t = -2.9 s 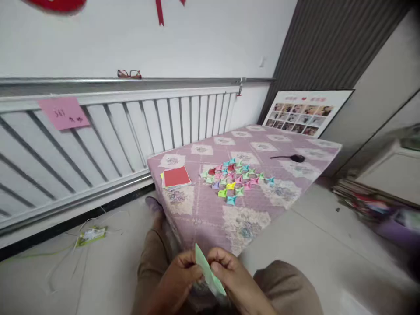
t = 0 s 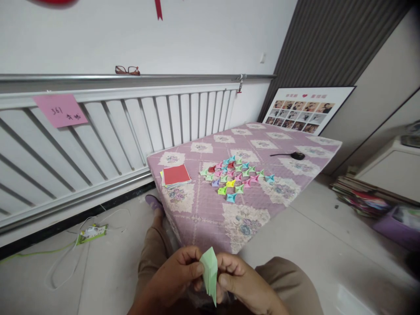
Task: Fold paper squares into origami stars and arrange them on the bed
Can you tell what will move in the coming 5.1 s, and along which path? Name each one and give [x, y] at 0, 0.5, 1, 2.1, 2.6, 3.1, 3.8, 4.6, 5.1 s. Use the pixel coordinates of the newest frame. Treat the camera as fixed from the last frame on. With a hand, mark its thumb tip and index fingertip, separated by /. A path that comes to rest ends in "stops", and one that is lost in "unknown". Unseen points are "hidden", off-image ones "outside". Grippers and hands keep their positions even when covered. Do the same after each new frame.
light green origami paper: [210, 272] [208, 270] [206, 267] [206, 262] [205, 263] [207, 267] [206, 269] [206, 259] [205, 249]
left hand: [204, 267]/[202, 272] [204, 275]/[204, 273] [202, 273]/[201, 270] [204, 270]/[205, 266] [204, 267]/[204, 264] [205, 273]/[206, 266] [211, 288]/[213, 279] [205, 272]/[207, 273] [204, 261]/[199, 228]
right hand: [220, 280]/[211, 275] [212, 273]/[209, 277] [214, 270]/[213, 274] [210, 272]/[211, 265] [207, 276]/[209, 264] [205, 286]/[208, 272] [205, 293]/[204, 284] [208, 269]/[209, 275] [209, 255]/[212, 247]

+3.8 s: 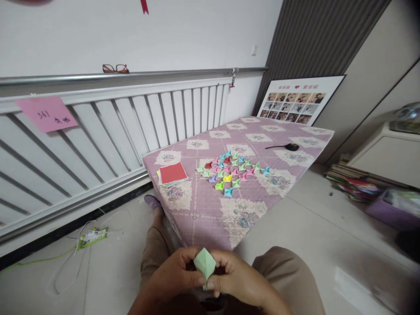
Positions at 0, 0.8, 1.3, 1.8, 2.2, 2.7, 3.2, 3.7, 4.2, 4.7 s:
light green origami paper: [205, 263] [204, 254] [204, 245] [207, 249] [208, 250] [211, 243] [210, 238] stops
left hand: [210, 282]/[212, 272] [204, 267]/[206, 267] [203, 256]/[198, 224] [208, 260]/[213, 257] [207, 260]/[208, 266] [205, 252]/[207, 247] [202, 236]/[205, 235] [202, 234]/[203, 234] [203, 237]/[203, 241] [204, 246]/[208, 240]
right hand: [205, 287]/[204, 278] [207, 264]/[208, 269] [208, 250]/[211, 242] [208, 239]/[213, 251] [212, 235]/[215, 248] [212, 235]/[214, 241] [215, 233]/[212, 232] [216, 235]/[216, 237] [214, 238]/[216, 244] [218, 244]/[211, 243]

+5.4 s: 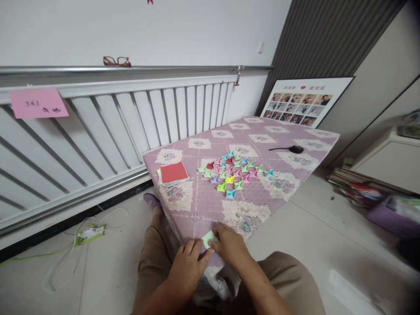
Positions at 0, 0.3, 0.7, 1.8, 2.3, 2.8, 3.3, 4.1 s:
left hand: [204, 262]/[212, 250] [204, 262]/[212, 251] [198, 259]/[210, 250] [201, 252]/[203, 254] [201, 246]/[199, 250] [206, 249]/[213, 240] [201, 250]/[210, 239] [206, 247]/[211, 243]
right hand: [214, 242]/[215, 237] [215, 243]/[215, 237] [216, 246]/[214, 245] [216, 250]/[216, 252] [216, 243]/[220, 250] [217, 242]/[216, 244] [214, 254]/[207, 243] [214, 244]/[212, 246]

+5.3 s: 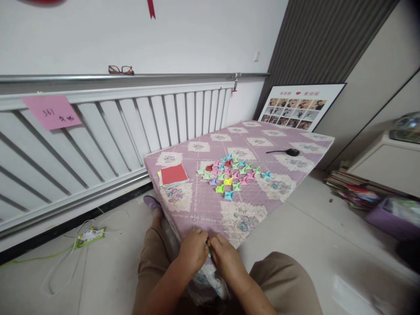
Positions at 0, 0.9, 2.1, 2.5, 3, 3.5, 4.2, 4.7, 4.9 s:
left hand: [203, 244]/[207, 245] [206, 242]/[209, 237] [211, 249]/[212, 245] [210, 251]/[210, 261] [213, 252]/[211, 259] [210, 252]/[211, 258] [201, 242]/[203, 245] [199, 242]/[203, 242] [199, 242]/[203, 241]
right hand: [214, 246]/[209, 248] [213, 245]/[215, 252] [213, 237]/[214, 240] [213, 237]/[213, 242] [214, 237]/[217, 248] [212, 239]/[213, 248] [214, 245]/[209, 244] stops

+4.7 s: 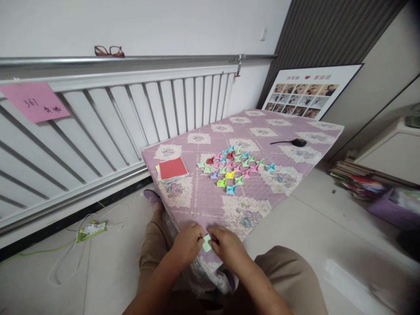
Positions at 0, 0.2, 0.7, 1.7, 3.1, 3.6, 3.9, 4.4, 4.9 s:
left hand: [200, 239]/[204, 239] [199, 239]/[204, 238] [202, 239]/[205, 240] [203, 253]/[208, 247] [201, 244]/[204, 239] [205, 239]/[207, 242] [206, 250]/[208, 251] [201, 247]/[202, 250] [203, 242]/[201, 244]
right hand: [214, 241]/[208, 237] [215, 241]/[210, 240] [216, 242]/[211, 241] [214, 251]/[208, 247] [214, 245]/[211, 244] [214, 240]/[214, 245] [212, 249]/[212, 251] [212, 244]/[213, 249] [211, 241]/[215, 246]

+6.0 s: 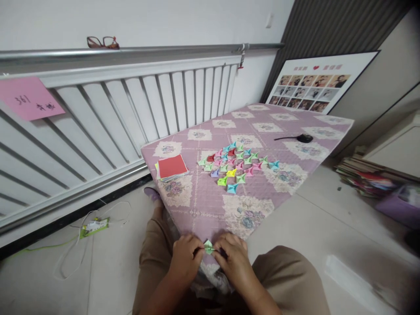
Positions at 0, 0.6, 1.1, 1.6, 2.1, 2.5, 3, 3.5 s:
light green origami paper: [209, 248] [209, 253] [211, 245] [211, 239] [214, 237] [217, 238] [211, 239] [236, 220]
left hand: [201, 249]/[204, 251] [204, 251]/[206, 252] [201, 243]/[204, 249] [198, 240]/[200, 242] [200, 240]/[204, 232] [202, 240]/[209, 237] [200, 237]/[208, 235] [205, 200]/[208, 193]
right hand: [215, 251]/[215, 251] [213, 253]/[212, 252] [217, 242]/[217, 250] [220, 239]/[220, 243] [224, 239]/[222, 239] [225, 241]/[221, 237] [218, 236]/[216, 239] [242, 220]/[239, 222]

